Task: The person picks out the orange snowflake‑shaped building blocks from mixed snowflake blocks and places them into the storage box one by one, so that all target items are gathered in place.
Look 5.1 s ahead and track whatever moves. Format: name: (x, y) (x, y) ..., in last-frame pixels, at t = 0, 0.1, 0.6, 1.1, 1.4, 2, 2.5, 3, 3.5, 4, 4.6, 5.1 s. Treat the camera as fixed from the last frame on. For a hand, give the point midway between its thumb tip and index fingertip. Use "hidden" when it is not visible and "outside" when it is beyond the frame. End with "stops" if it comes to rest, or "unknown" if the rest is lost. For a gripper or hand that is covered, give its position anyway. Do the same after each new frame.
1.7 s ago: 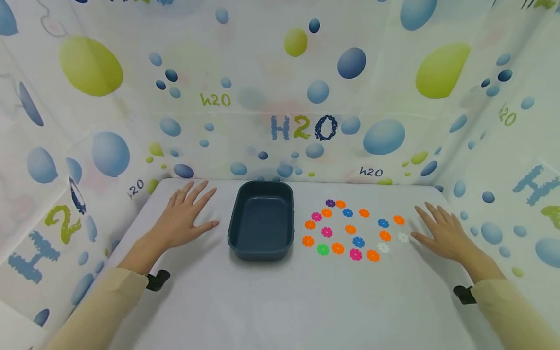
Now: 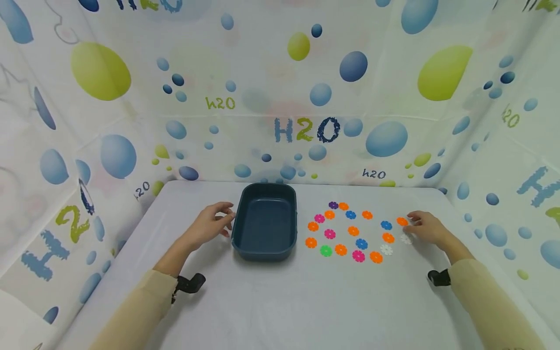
orange snowflake block: (403, 222) (403, 222) (402, 221) (403, 222) (399, 220) (378, 214) (351, 216) (326, 216) (299, 220) (276, 226) (259, 227) (253, 231)
right hand: (399, 223) (399, 224) (399, 223) (400, 223) (395, 221) (374, 214) (348, 215) (321, 217) (295, 220) (272, 223) (255, 225) (250, 229)

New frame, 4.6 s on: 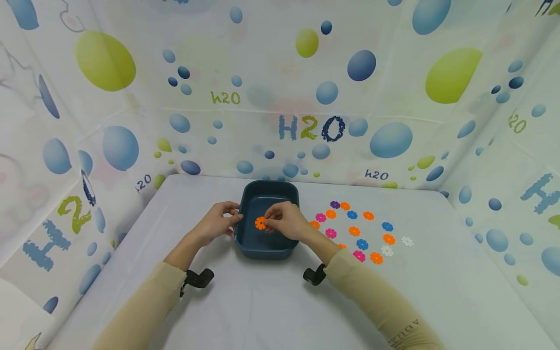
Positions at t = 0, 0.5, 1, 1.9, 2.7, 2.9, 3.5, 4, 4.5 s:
orange snowflake block: (261, 224) (254, 228) (252, 234) stops
right hand: (257, 222) (251, 226) (248, 232) (246, 235) (257, 229) (268, 228) (310, 229) (355, 224) (381, 233)

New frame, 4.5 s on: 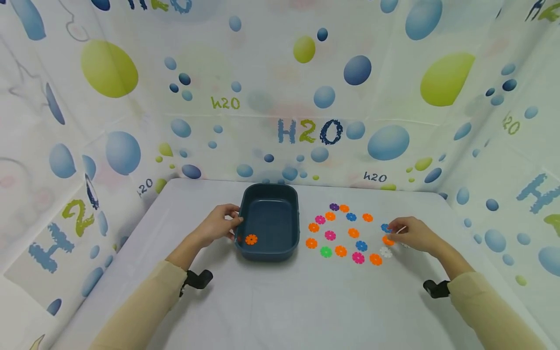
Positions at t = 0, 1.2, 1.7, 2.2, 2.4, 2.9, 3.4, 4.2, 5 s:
orange snowflake block: (388, 240) (388, 239) (387, 237) (368, 229) (357, 226) (331, 223) (306, 221) (274, 218) (254, 222)
right hand: (379, 234) (383, 240) (382, 234) (364, 226) (353, 224) (326, 223) (301, 220) (269, 218) (250, 220)

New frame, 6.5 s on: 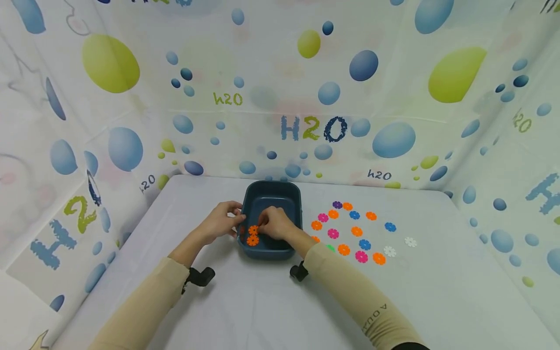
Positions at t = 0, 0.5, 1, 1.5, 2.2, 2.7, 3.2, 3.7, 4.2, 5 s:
right hand: (251, 228) (252, 222) (265, 220) (292, 222) (342, 212) (366, 207) (366, 211) (366, 215) (367, 214) (364, 208)

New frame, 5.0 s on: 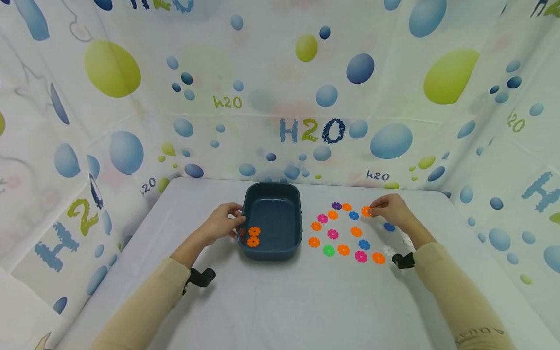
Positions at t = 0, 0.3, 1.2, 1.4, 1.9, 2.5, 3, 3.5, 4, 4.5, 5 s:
orange snowflake block: (367, 211) (358, 206) (302, 200) (284, 203) (262, 202) (255, 216) (255, 220) stops
right hand: (363, 209) (355, 203) (299, 198) (281, 201) (258, 200) (252, 213) (251, 218) (252, 214) (250, 205) (269, 205) (306, 207)

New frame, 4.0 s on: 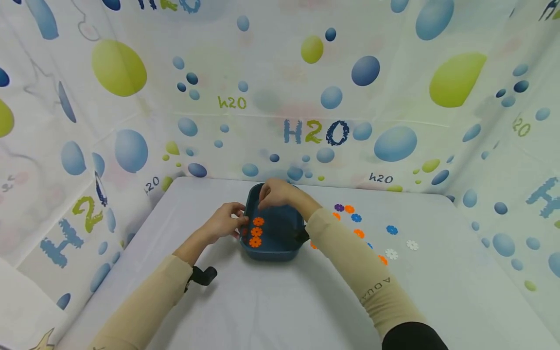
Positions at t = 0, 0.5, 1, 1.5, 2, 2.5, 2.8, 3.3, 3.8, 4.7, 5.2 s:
orange snowflake block: (383, 260) (383, 260) (383, 260) (383, 260) (383, 260) (383, 260) (381, 261) (383, 259) (371, 245) (328, 214) (295, 208)
right hand: (253, 206) (272, 206) (309, 208) (349, 222) (371, 244) (372, 258) (373, 259) (376, 255) (365, 242) (324, 213) (291, 206)

